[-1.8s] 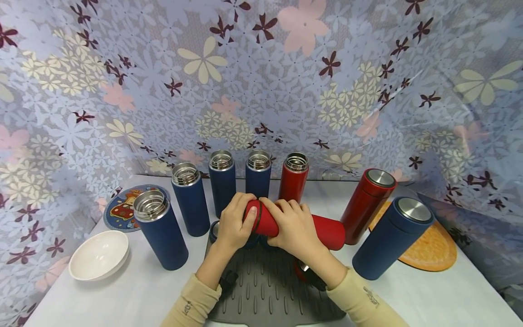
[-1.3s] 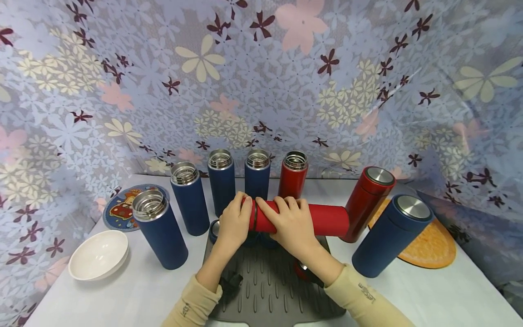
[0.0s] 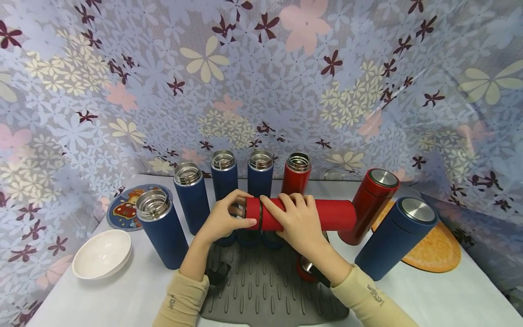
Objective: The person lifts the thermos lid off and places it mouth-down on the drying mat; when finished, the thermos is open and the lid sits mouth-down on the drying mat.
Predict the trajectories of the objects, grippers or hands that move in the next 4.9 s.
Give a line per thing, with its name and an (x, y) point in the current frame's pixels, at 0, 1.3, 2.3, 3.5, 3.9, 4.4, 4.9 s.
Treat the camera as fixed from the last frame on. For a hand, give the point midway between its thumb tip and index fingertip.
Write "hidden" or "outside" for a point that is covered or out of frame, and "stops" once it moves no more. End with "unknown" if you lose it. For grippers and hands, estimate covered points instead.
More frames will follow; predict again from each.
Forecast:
matte red thermos body: (309, 214) (310, 214) (309, 213) (311, 203) (323, 187) (328, 185) (324, 189)
right hand: (274, 213) (278, 212) (278, 211) (296, 190) (323, 172) (335, 169) (333, 171)

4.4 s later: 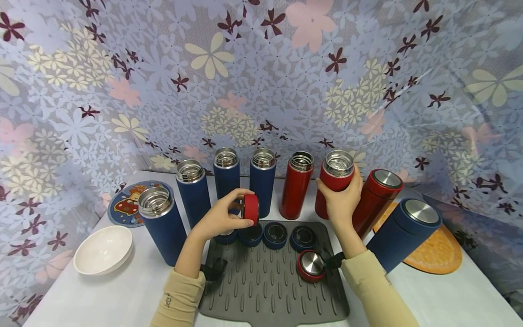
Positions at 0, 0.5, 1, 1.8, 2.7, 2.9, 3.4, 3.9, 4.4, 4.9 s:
red thermos lid with steel top: (250, 209) (249, 211) (248, 211) (226, 246) (276, 262) (282, 266) (284, 265) (282, 268) stops
glossy red thermos body: (369, 211) (369, 211) (369, 211) (369, 211) (369, 211) (369, 211) (368, 211) (366, 205) (358, 202) (321, 210)
red thermos lid with steel top: (385, 182) (385, 182) (385, 182) (385, 182) (385, 182) (385, 182) (385, 183) (378, 174) (365, 166) (299, 183)
left hand: (260, 207) (260, 208) (260, 209) (238, 243) (287, 259) (293, 264) (294, 264) (293, 267) (284, 246) (268, 216)
right hand: (339, 170) (336, 172) (339, 170) (350, 181) (373, 187) (378, 190) (379, 198) (373, 189) (360, 183) (317, 197)

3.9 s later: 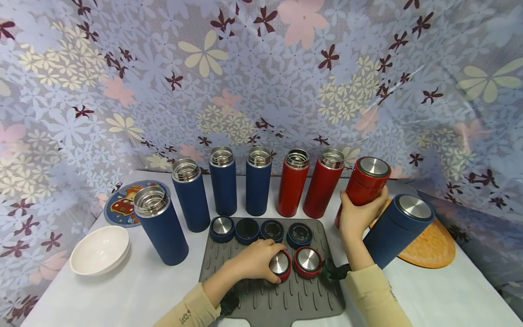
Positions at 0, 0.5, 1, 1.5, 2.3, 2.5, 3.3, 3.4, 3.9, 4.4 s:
glossy red thermos body: (358, 200) (348, 196) (312, 204) (307, 224) (306, 221) (310, 218) (312, 216) stops
red thermos lid with steel top: (372, 171) (359, 163) (294, 180) (257, 211) (250, 219) (255, 215) stops
left hand: (290, 263) (280, 243) (263, 213) (268, 206) (261, 202) (267, 207) (264, 210) stops
right hand: (368, 185) (354, 179) (312, 194) (285, 213) (280, 216) (284, 215) stops

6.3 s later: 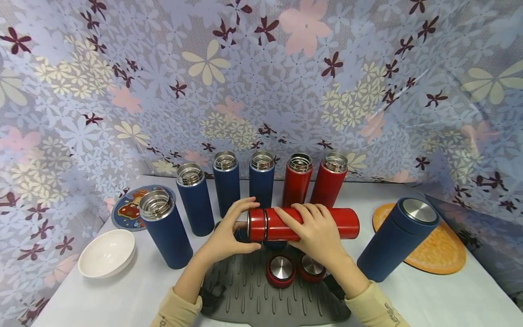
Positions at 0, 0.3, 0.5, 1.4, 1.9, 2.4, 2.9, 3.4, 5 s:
glossy red thermos body: (312, 223) (311, 224) (309, 223) (351, 200) (357, 206) (359, 207) stops
red thermos lid with steel top: (256, 224) (254, 224) (248, 222) (231, 233) (227, 247) (243, 266) (254, 269) stops
blue thermos lid with steel top: (417, 214) (417, 214) (417, 214) (417, 214) (417, 214) (417, 214) (417, 214) (417, 214) (398, 219)
left hand: (267, 221) (263, 219) (257, 212) (246, 226) (241, 246) (257, 265) (267, 268) (267, 269) (262, 242)
right hand: (287, 223) (287, 223) (287, 222) (356, 189) (366, 193) (371, 194) (371, 188) (476, 184) (380, 239)

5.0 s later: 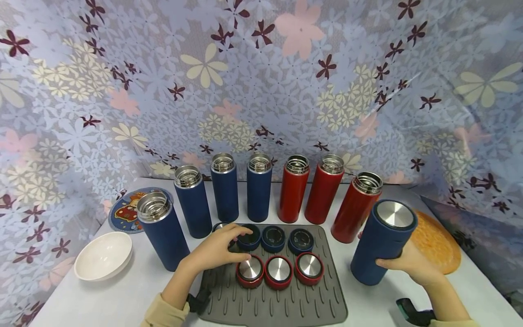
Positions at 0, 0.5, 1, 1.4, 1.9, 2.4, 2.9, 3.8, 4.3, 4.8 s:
blue thermos body: (378, 250) (328, 240) (316, 232) (304, 229) (301, 226) (307, 225) stops
blue thermos lid with steel top: (394, 219) (299, 230) (262, 227) (250, 227) stops
left hand: (260, 243) (260, 235) (269, 223) (259, 212) (253, 213) (262, 215) (262, 231) (260, 228) (259, 221) (259, 223)
right hand: (377, 239) (328, 237) (297, 229) (286, 229) (283, 227) (287, 225) stops

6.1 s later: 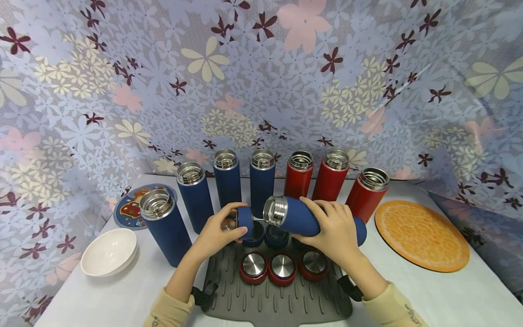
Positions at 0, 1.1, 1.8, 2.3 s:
blue thermos body: (315, 221) (381, 231) stops
blue thermos lid with steel top: (244, 223) (239, 229) (225, 247) (222, 261)
left hand: (255, 215) (250, 222) (237, 244) (234, 259)
right hand: (304, 217) (390, 215) (395, 215) (419, 213)

